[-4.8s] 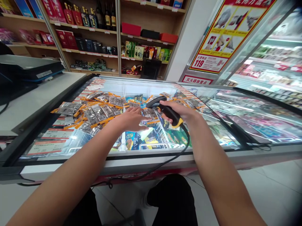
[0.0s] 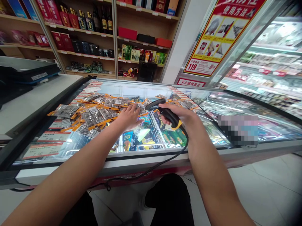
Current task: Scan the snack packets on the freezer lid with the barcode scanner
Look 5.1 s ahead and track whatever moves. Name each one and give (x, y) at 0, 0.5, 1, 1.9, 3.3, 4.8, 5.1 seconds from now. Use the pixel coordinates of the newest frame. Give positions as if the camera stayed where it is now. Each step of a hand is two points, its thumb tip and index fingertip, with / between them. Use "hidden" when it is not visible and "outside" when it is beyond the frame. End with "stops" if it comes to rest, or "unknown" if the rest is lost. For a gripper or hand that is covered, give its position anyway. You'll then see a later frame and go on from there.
black and yellow barcode scanner: (165, 112) (160, 105) (161, 106) (167, 105) (173, 114) (174, 108) (178, 104)
orange-edged snack packet: (141, 110) (130, 107) (129, 106) hidden hidden hidden hidden
orange-edged snack packet: hidden (153, 106) (146, 108) (139, 110) (130, 107) hidden hidden
orange-edged snack packet: hidden hidden hidden (160, 108) (147, 113) (143, 111) (139, 111)
left hand: (144, 119)/(139, 108) (139, 117)/(133, 107) (146, 123)/(146, 113) (145, 120)/(142, 112) (151, 123)/(146, 114) (150, 123)/(151, 115) (157, 132)/(158, 123)
right hand: (157, 104)/(159, 114) (155, 100)/(156, 107) (156, 99)/(157, 108) (162, 98)/(164, 107) (164, 109)/(167, 117) (167, 103)/(167, 111) (173, 98)/(175, 104)

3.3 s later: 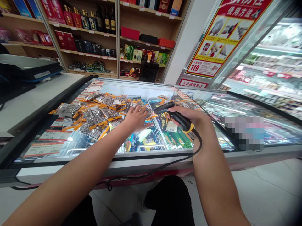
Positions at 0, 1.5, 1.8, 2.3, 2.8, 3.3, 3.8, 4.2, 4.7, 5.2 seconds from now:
black and yellow barcode scanner: (176, 115) (177, 108) (181, 105) (173, 110) (167, 108) (170, 115) (174, 115) (174, 109) (169, 110) (174, 111)
orange-edged snack packet: (149, 114) (145, 111) (141, 111) (141, 111) hidden hidden hidden hidden hidden hidden
orange-edged snack packet: hidden (168, 115) (168, 115) (163, 117) (147, 114) (148, 114) (148, 114) (144, 113) (138, 110) hidden
orange-edged snack packet: hidden hidden hidden hidden hidden hidden hidden (165, 110) (159, 115) (155, 117)
left hand: (153, 123)/(148, 114) (152, 124)/(153, 116) (159, 133)/(160, 124) (160, 133)/(165, 122) (149, 120)/(150, 114) (148, 117)/(145, 113) (148, 116)/(145, 113) (148, 117)/(146, 113) (150, 126)/(155, 118) (157, 126)/(152, 118)
right hand: (167, 110)/(169, 118) (170, 103)/(170, 112) (176, 99)/(177, 105) (166, 103)/(168, 110) (163, 100)/(163, 109) (161, 108)/(164, 119) (163, 107)/(167, 117) (169, 100)/(168, 110) (165, 100)/(163, 110) (169, 100)/(168, 112)

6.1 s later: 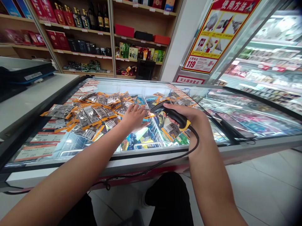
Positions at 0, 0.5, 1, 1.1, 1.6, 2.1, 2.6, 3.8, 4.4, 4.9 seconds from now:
black and yellow barcode scanner: (172, 113) (172, 113) (172, 104) (175, 100) (174, 101) (169, 109) (173, 105) hidden (170, 112) (171, 104)
orange-edged snack packet: (146, 114) (146, 113) (138, 109) (136, 107) (133, 108) (133, 108) hidden hidden hidden hidden
orange-edged snack packet: hidden hidden hidden hidden (155, 115) (152, 114) (139, 111) (136, 110) stops
orange-edged snack packet: hidden hidden hidden hidden hidden hidden (168, 108) (157, 117) (156, 117) (153, 115)
left hand: (149, 122)/(145, 112) (149, 122)/(147, 111) (146, 121)/(142, 113) (146, 121)/(143, 111) (154, 128)/(154, 119) (154, 129)/(155, 117) (149, 121)/(143, 113) (157, 132)/(154, 120) (159, 135)/(159, 120) (158, 132)/(155, 119)
right hand: (162, 103)/(164, 116) (162, 103)/(165, 116) (170, 91)/(166, 103) (175, 86)/(168, 98) (174, 87)/(168, 100) (162, 98)/(163, 108) (168, 95)/(170, 107) unknown

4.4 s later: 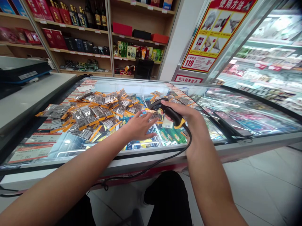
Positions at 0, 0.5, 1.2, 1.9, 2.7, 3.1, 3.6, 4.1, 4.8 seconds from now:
black and yellow barcode scanner: (168, 111) (169, 103) (169, 107) (170, 111) (170, 110) (170, 110) (170, 109) (166, 102) (150, 95)
orange-edged snack packet: (154, 116) (151, 114) (132, 106) hidden hidden hidden hidden hidden hidden
orange-edged snack packet: hidden (159, 103) (152, 105) (145, 108) (145, 108) (145, 107) (145, 107) (134, 105) hidden
left hand: (157, 134)/(157, 119) (156, 131)/(153, 119) (151, 124)/(150, 111) (149, 123)/(148, 113) (149, 123)/(148, 112) (148, 123)/(146, 112) (148, 123)/(145, 113) (145, 118)/(139, 110) (143, 115)/(136, 109)
right hand: (160, 100)/(162, 114) (166, 90)/(164, 104) unknown

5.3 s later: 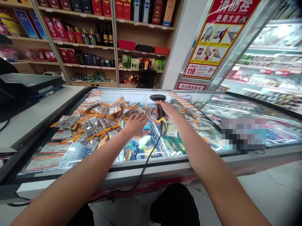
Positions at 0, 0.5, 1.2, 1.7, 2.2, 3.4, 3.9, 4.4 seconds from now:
black and yellow barcode scanner: (159, 106) (163, 109) (163, 108) (165, 111) (167, 109) (168, 113) (175, 107) (167, 108)
orange-edged snack packet: (153, 114) (156, 116) (154, 116) (151, 114) (149, 113) (145, 113) (142, 112) (143, 112)
left hand: (151, 130)/(149, 119) (155, 126)/(150, 116) (156, 127)/(156, 118) (159, 130)/(157, 120) (157, 128)/(153, 119) (156, 126)/(150, 114) (156, 126)/(147, 115) (156, 128)/(160, 122)
right hand: (156, 102)/(155, 106) (158, 103)/(158, 109) (159, 102)/(158, 107) (159, 107)/(161, 112) (162, 104)/(164, 110) (160, 107)/(162, 112) (169, 102)/(173, 109) (163, 101)/(163, 106)

